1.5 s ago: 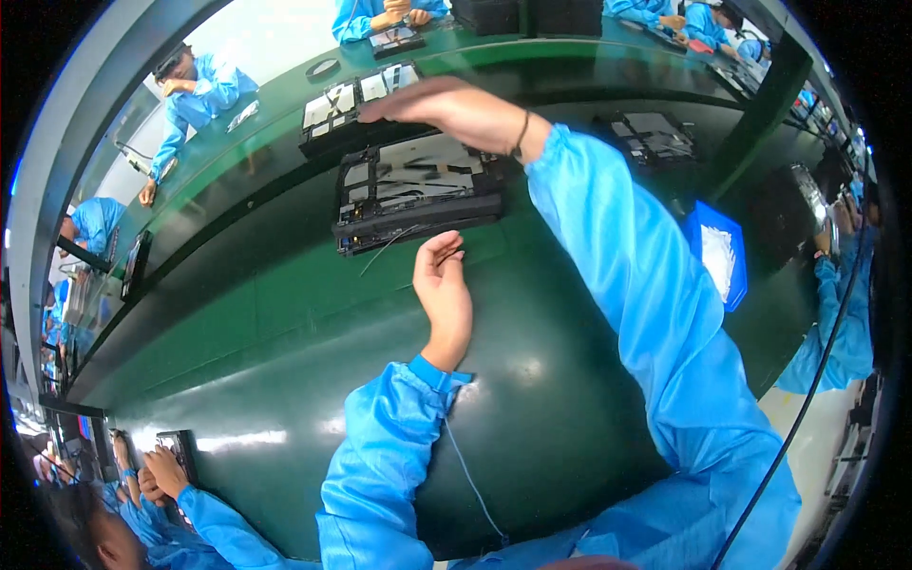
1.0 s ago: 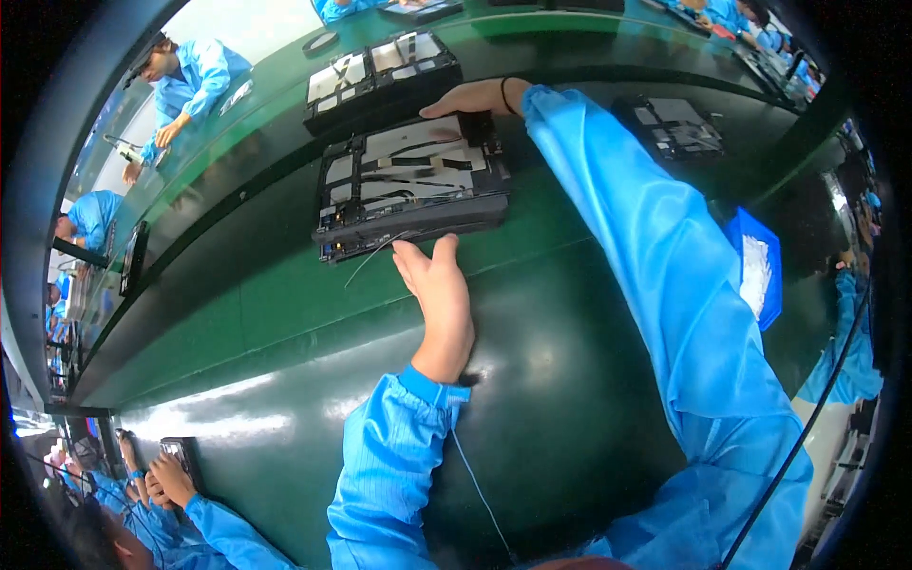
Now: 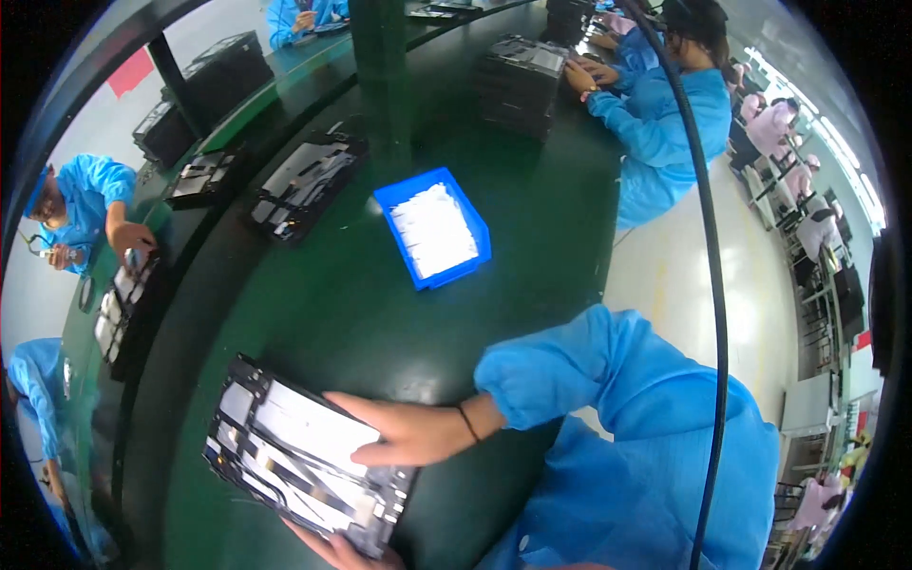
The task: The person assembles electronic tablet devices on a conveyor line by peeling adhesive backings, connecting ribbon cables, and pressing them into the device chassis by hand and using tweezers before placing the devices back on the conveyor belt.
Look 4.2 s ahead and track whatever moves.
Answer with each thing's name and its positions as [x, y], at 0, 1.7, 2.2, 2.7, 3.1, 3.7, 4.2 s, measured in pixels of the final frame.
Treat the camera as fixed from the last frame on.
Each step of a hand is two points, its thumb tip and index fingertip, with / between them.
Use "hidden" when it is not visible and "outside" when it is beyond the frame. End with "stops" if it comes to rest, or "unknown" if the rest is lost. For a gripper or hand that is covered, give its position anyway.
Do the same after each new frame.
open tablet chassis with ribbon cables: [309, 453] [381, 461] stops
left hand: [331, 535]/[284, 508] [419, 561]/[430, 557] [357, 481]/[341, 477] [348, 481]/[322, 469] [342, 486]/[287, 465] [417, 538]/[413, 536] [448, 566]/[442, 527]
right hand: [359, 463]/[326, 395] [362, 427]/[349, 428] [451, 326]/[435, 307] [467, 538]/[441, 512] [401, 482]/[378, 454] [436, 491]/[419, 498] [449, 497]/[436, 500]

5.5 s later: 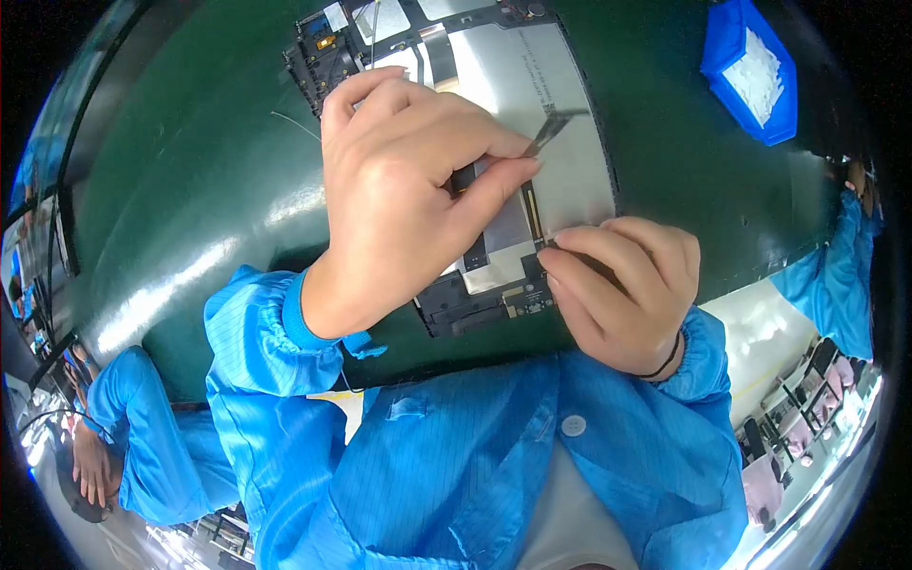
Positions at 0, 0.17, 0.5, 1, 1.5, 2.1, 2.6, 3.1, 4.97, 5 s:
open tablet chassis with ribbon cables: hidden hidden hidden hidden hidden [198, 5] [198, 5] [198, 5] [228, 19] [226, 19]
left hand: [511, 162]/[510, 155] [515, 161]/[514, 150] [516, 163]/[508, 150] [505, 167]/[492, 151] [503, 167]/[494, 147] [502, 167]/[494, 148] [506, 163]/[491, 151] [501, 164]/[486, 148] [419, 93]/[355, 47] [412, 94]/[350, 51]
right hand: [569, 281]/[558, 258] [570, 276]/[560, 250] [568, 274]/[561, 249] [562, 279]/[555, 254] [563, 270]/[552, 252] [558, 271]/[555, 255] [557, 280]/[555, 260] [537, 285]/[538, 209] outside outside

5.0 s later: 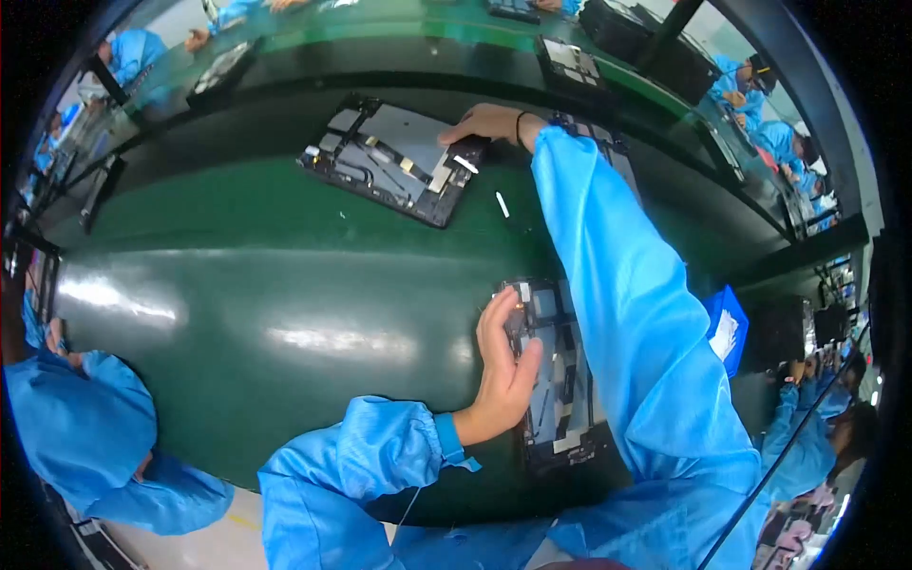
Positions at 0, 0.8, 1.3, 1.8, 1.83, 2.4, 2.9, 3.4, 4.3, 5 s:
open tablet chassis with ribbon cables: [392, 160] [571, 323] [559, 393] stops
left hand: [533, 343]/[507, 293] [531, 417]/[498, 347] [557, 414]/[548, 383] [555, 473]/[549, 471] [550, 475]/[548, 471] [563, 419]/[566, 406] [553, 408]/[551, 394] [546, 387]/[559, 330] [592, 489]/[595, 480] [569, 408]/[582, 398]
right hand: [439, 141]/[453, 143] [644, 376]/[643, 330] [635, 422]/[633, 393] [580, 457]/[581, 442] [579, 457]/[581, 445] [748, 341]/[754, 335] [582, 500]/[578, 477] [593, 438]/[569, 402] [602, 474]/[605, 464] [645, 427]/[647, 415]

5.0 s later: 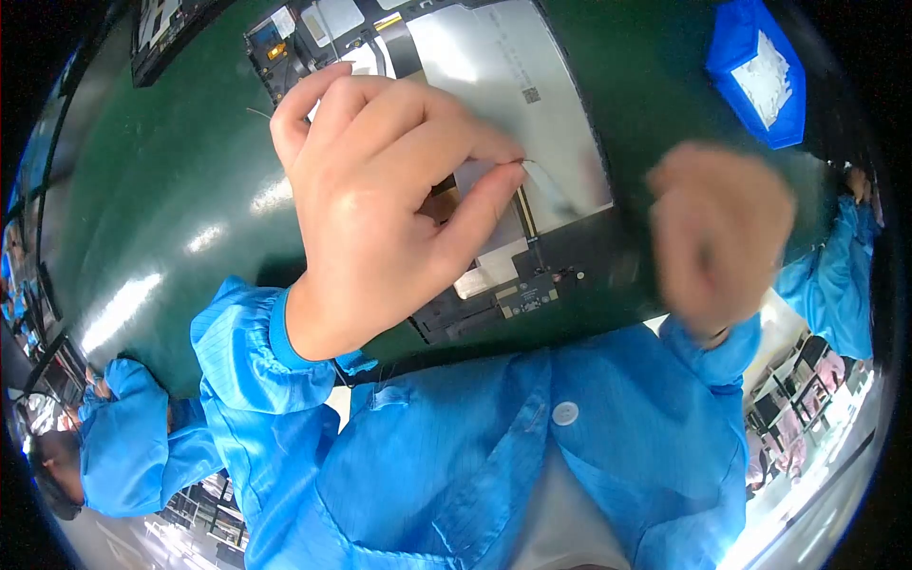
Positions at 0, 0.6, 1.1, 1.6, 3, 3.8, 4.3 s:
left hand: [481, 174]/[493, 152] [477, 169]/[494, 150] [476, 168]/[489, 150] [478, 167]/[483, 149] [430, 199]/[429, 182] [428, 188]/[444, 171] [424, 173]/[417, 125]
right hand: [659, 204]/[657, 182] [563, 277]/[553, 254] [558, 276]/[556, 253] [554, 277]/[550, 253] [522, 294]/[503, 281] [493, 325]/[504, 283] [482, 283]/[460, 181]

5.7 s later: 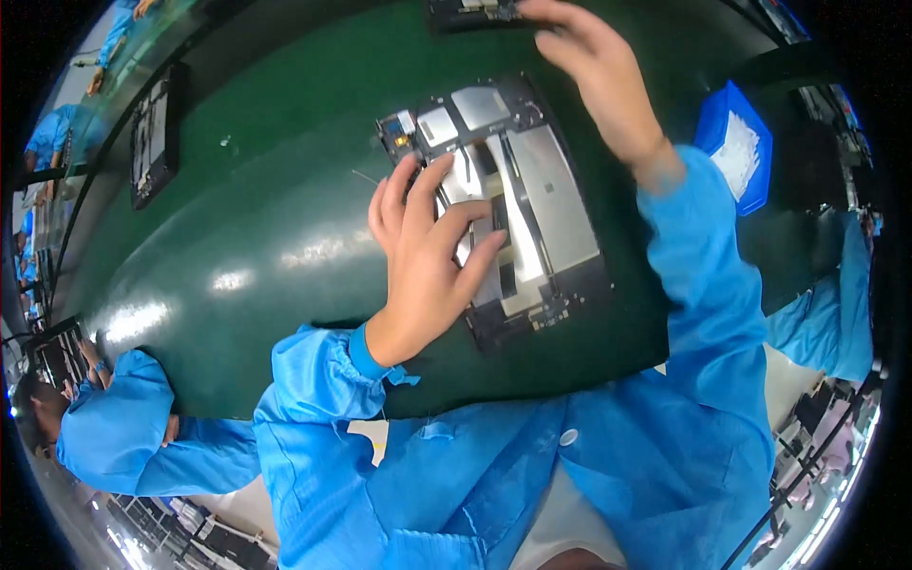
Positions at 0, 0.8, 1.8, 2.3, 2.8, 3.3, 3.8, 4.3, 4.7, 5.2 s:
left hand: [490, 237]/[486, 214] [525, 346]/[524, 352] [515, 219]/[500, 207] [511, 211]/[498, 166] [520, 225]/[519, 211] [536, 282]/[553, 283] [541, 306]/[560, 310] [538, 229]/[537, 225] [528, 215]/[527, 209] [536, 217]/[528, 211]
right hand: [560, 52]/outside [541, 304]/[549, 302] [572, 323]/[553, 297] [566, 279]/[553, 242] [572, 253]/[580, 220] [569, 267]/[571, 257] [564, 255]/[565, 251] [736, 147]/[752, 133] [696, 141]/[703, 138] [583, 247]/[591, 240]

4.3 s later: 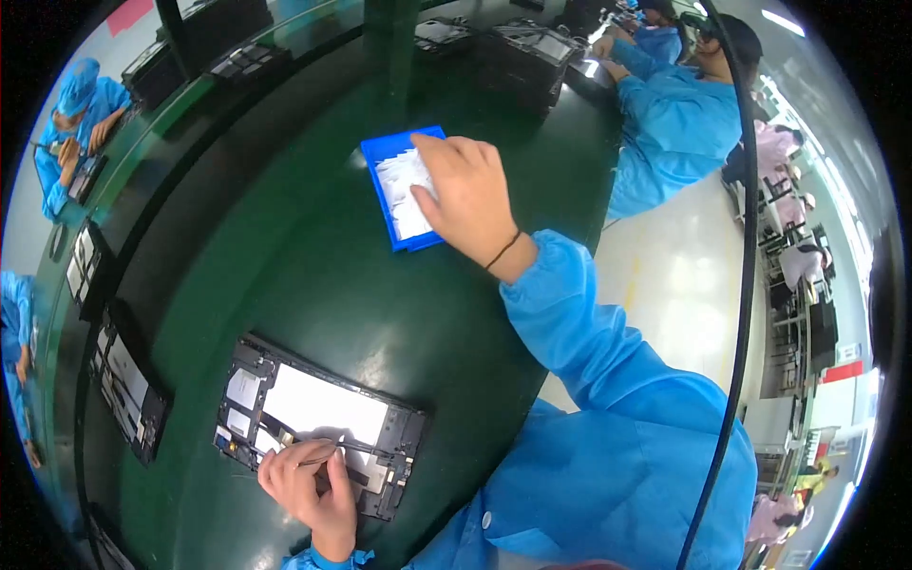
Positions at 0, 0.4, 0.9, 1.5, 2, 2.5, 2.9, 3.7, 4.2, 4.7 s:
left hand: [336, 454]/[329, 457] [325, 447]/[317, 447] [331, 442]/[320, 447] [335, 435]/[320, 438] [333, 454]/[316, 457] stops
right hand: [419, 185]/[414, 157] [365, 256]/[364, 250] [370, 440]/[371, 429] [409, 427]/[389, 426] [408, 464]/[389, 465] stops

